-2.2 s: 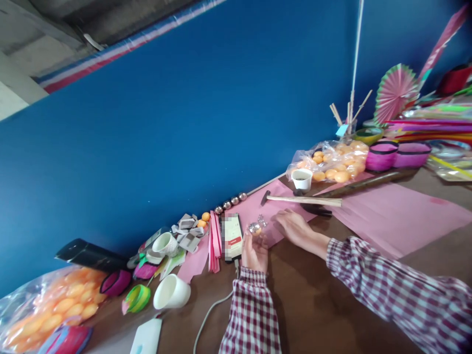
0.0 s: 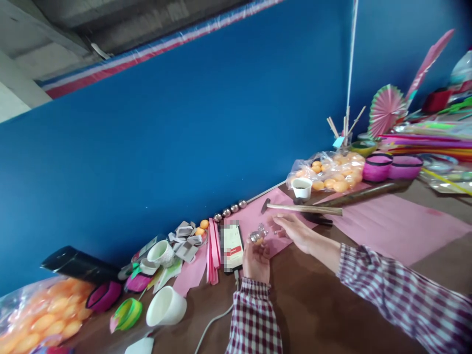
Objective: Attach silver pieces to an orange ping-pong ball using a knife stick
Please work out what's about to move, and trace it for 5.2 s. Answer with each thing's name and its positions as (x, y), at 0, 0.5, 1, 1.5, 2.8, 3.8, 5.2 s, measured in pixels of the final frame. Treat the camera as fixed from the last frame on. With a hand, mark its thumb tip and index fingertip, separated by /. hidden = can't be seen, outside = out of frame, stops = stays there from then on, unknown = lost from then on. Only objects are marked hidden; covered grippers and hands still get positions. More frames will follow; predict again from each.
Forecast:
right hand: (273, 218)/(270, 222) (274, 215)/(273, 219) (280, 230)/(279, 237) (272, 230)/(274, 237) (270, 230)/(268, 234) (268, 233)/(266, 233) (267, 236)/(264, 241)

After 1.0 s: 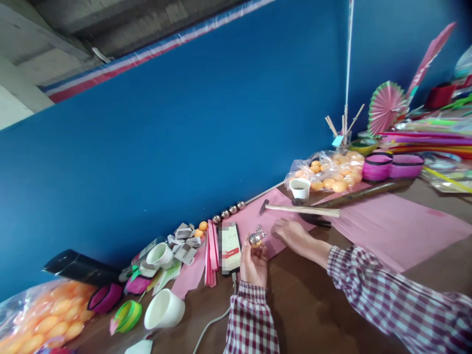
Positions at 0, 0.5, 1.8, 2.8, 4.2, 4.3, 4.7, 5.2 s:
right hand: (278, 232)/(276, 239) (268, 232)/(271, 239) (266, 232)/(264, 236) (264, 235)/(262, 236) (263, 239)/(261, 243) stops

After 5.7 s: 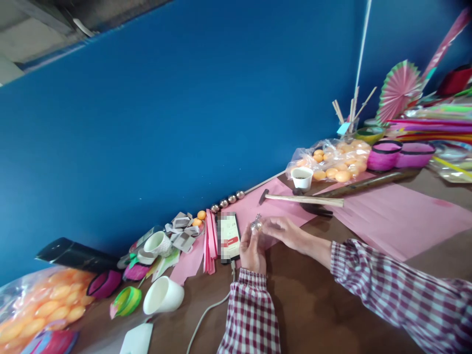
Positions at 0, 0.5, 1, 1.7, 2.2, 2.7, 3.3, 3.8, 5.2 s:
left hand: (256, 230)/(250, 221) (256, 230)/(250, 222) (255, 230)/(251, 222) (256, 230)/(252, 222) (257, 230)/(253, 222) (257, 230)/(259, 224) (254, 230)/(253, 223) (246, 230)/(250, 229) (244, 231)/(248, 230)
right hand: (262, 229)/(262, 233) (262, 229)/(262, 233) (261, 229)/(261, 231) (262, 230)/(255, 222) (261, 227)/(255, 221) (261, 233)/(256, 224) (261, 231)/(254, 220) (264, 213)/(264, 218) (259, 209)/(264, 216)

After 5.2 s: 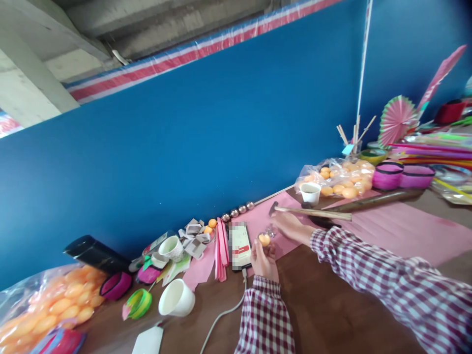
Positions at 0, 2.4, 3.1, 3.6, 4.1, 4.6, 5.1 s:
left hand: (257, 239)/(261, 239) (258, 238)/(262, 239) (258, 238)/(262, 237) (266, 239)/(260, 234) stops
right hand: (271, 220)/(275, 227) (280, 225)/(279, 228) (275, 233)/(275, 234) (278, 230)/(276, 232) (275, 237)/(274, 238) (275, 236)/(271, 238) (275, 237)/(275, 242)

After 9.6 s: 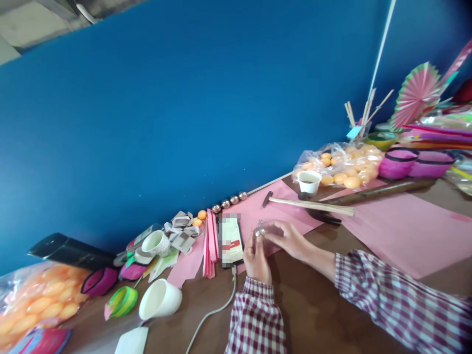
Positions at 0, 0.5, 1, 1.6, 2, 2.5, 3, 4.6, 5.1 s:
small hammer with light wooden handle: (305, 205) (305, 205) (305, 205) (294, 206) (295, 228) (296, 224) (298, 217) (305, 224) (305, 224)
orange ping-pong ball with silver pieces: (260, 233) (260, 237) (258, 236) (253, 236) (251, 238) (249, 236) (252, 236) hidden hidden
left hand: (260, 235)/(256, 227) (260, 237)/(255, 228) (254, 236)/(252, 229) (250, 237)/(248, 230) (246, 237)/(247, 233) (243, 238)/(247, 235) (248, 237)/(251, 235) unknown
right hand: (263, 235)/(259, 227) (265, 239)/(259, 227) (272, 231)/(264, 220) (306, 213)/(298, 203) (310, 229)/(295, 217) (308, 231)/(295, 217) (312, 224)/(298, 212) unknown

